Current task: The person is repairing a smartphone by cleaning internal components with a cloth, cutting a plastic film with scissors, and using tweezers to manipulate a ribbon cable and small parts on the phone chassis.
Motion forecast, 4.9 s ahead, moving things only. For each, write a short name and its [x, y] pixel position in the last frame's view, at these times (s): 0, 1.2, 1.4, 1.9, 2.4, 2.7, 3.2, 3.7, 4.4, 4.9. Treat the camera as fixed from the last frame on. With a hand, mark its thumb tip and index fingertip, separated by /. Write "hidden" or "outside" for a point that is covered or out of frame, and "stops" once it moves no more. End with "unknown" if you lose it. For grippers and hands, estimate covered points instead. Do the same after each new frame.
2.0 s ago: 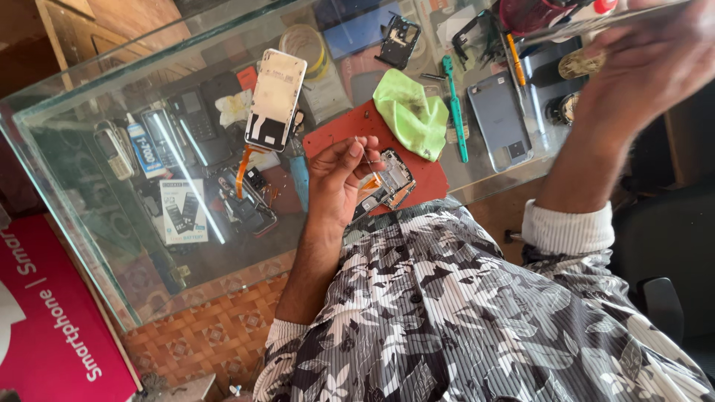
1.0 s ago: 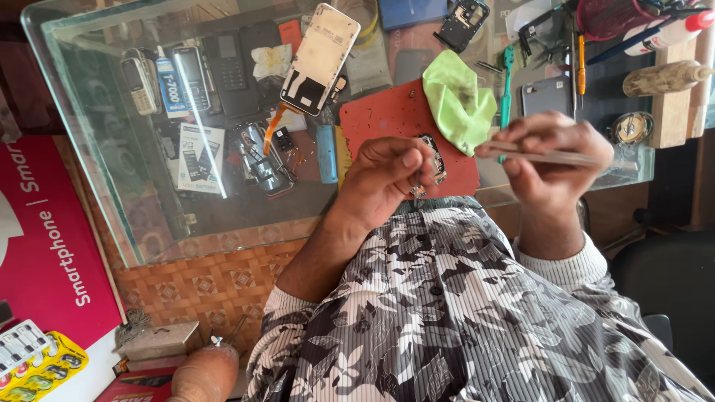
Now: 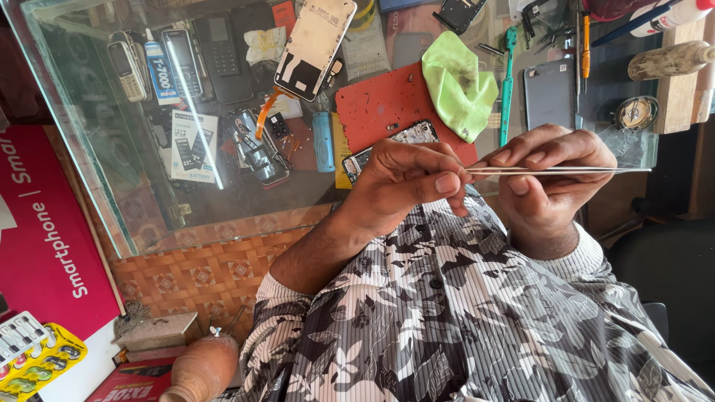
metal tweezers: [556, 171] [554, 173] [553, 171] [552, 167] [552, 167] [549, 162] [548, 161] [546, 160] [556, 205] [623, 165]
thin plastic film strip: hidden hidden hidden hidden hidden hidden hidden hidden [408, 135] [396, 122]
left hand: [448, 184]/[462, 179] [446, 180]/[460, 175] [448, 180]/[460, 171] [447, 179]/[460, 172] [442, 168]/[456, 162] [443, 172]/[456, 165] [443, 173]/[455, 167] [434, 157]/[450, 151] [384, 102]/[406, 100] [381, 105]/[398, 98]
right hand: [519, 178]/[536, 159] [521, 178]/[537, 163] [521, 175]/[537, 161] [519, 173]/[533, 156] [520, 172]/[532, 157] [515, 169]/[529, 151] [515, 167]/[530, 148] [507, 165]/[525, 153] [513, 218]/[525, 204] [577, 162]/[616, 144]

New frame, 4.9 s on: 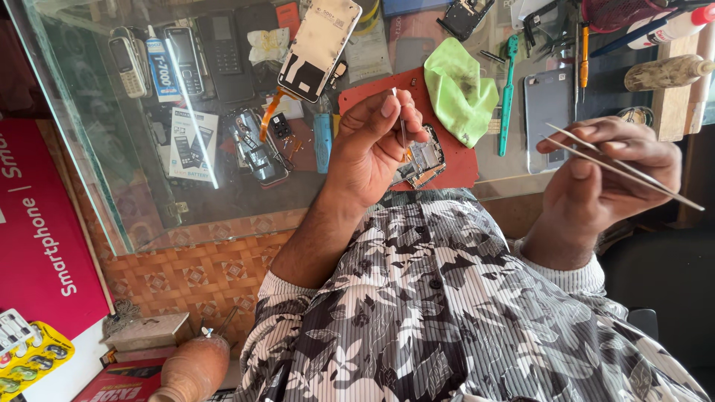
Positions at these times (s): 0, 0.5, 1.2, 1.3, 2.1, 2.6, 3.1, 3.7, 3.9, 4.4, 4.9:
metal tweezers: [623, 170] [567, 184] [560, 192] [560, 192] [550, 187] [545, 178] [531, 142] [513, 133] [513, 134] [509, 134] [503, 131]
left hand: [386, 105]/[404, 99] [451, 176]/[468, 167] [452, 172]/[458, 152] [455, 174]/[458, 154] [454, 169]/[457, 148] [450, 164]/[454, 144] [444, 143]/[450, 128] [438, 139]/[445, 121] [439, 140]/[443, 122] [437, 134]/[444, 116] [432, 131]/[441, 113]
right hand: [579, 166]/[616, 149] [533, 188]/[547, 167] [520, 185]/[531, 170] [518, 184]/[530, 170] [510, 175]/[525, 164] [504, 168]/[518, 157] [499, 141]/[507, 131] [488, 133]/[497, 134] [490, 134]/[491, 138] [506, 131]/[496, 120] [519, 138]/[495, 128]

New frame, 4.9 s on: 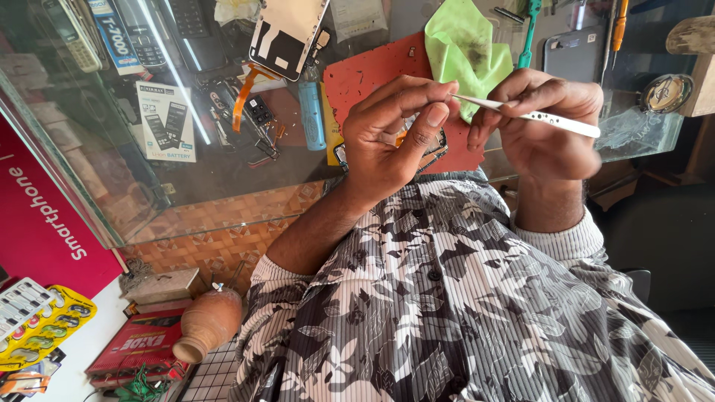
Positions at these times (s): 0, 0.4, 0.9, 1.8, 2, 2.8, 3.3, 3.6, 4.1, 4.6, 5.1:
metal tweezers: [525, 114] [519, 103] [512, 105] [511, 106] [511, 110] [508, 111] [508, 106] [509, 106] [508, 106] [505, 106] [502, 108]
left hand: [438, 113]/[449, 91] [431, 105]/[441, 86] [444, 107]/[451, 90] [452, 108]/[455, 92] [451, 106]/[455, 90] [453, 116]/[453, 90] [452, 109]/[459, 88] [454, 108]/[458, 91] [454, 109]/[458, 89] stops
right hand: [544, 123]/[516, 109] [543, 107]/[533, 94] [506, 109]/[531, 100] [502, 108]/[516, 100] [497, 112]/[501, 92] [490, 113]/[503, 101] [495, 106]/[504, 101] [494, 106]/[500, 90] [489, 106]/[500, 91] [488, 107]/[493, 92] [485, 107]/[494, 94]

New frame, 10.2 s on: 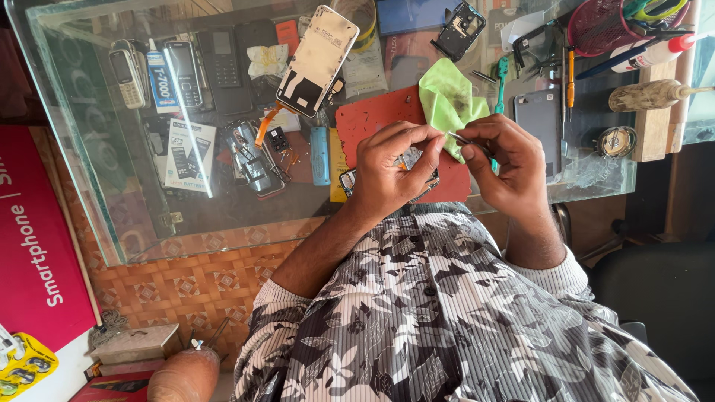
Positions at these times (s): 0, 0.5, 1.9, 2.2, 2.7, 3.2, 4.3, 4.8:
metal tweezers: [474, 144] [472, 144] [471, 158] [450, 162] [490, 151] [452, 154] [436, 144] [441, 143]
left hand: [439, 143]/[439, 134] [439, 143]/[438, 132] [445, 151]/[439, 142] [376, 130]/[373, 141] [171, 181]/[136, 171] [390, 151]/[387, 146] [380, 159]/[387, 142] [380, 158]/[387, 141]
right hand: [465, 146]/[463, 133] [466, 145]/[461, 134] [447, 158]/[458, 147] [431, 162]/[442, 154] [493, 153]/[499, 135] [434, 155]/[428, 144] [414, 145]/[418, 139] [420, 141]/[424, 138]

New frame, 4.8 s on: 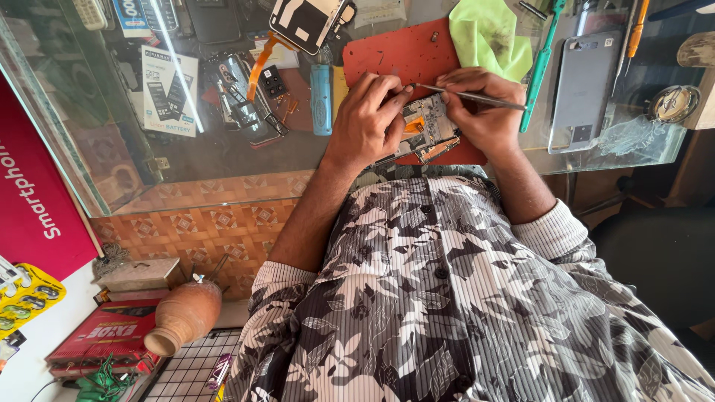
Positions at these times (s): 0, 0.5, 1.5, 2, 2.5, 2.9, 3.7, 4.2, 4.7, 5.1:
metal tweezers: [470, 96] [466, 99] [464, 102] [464, 100] [463, 97] [463, 100] [461, 107] [464, 101] [467, 100] [460, 109]
right hand: [445, 92]/[450, 88] [440, 95]/[444, 90] [437, 96]/[444, 94] [437, 95]/[443, 92] [438, 92]/[443, 90] [437, 94]/[442, 90] [439, 102]/[442, 102] [437, 98]/[442, 90] [441, 95]/[449, 92] [441, 106]/[443, 105]

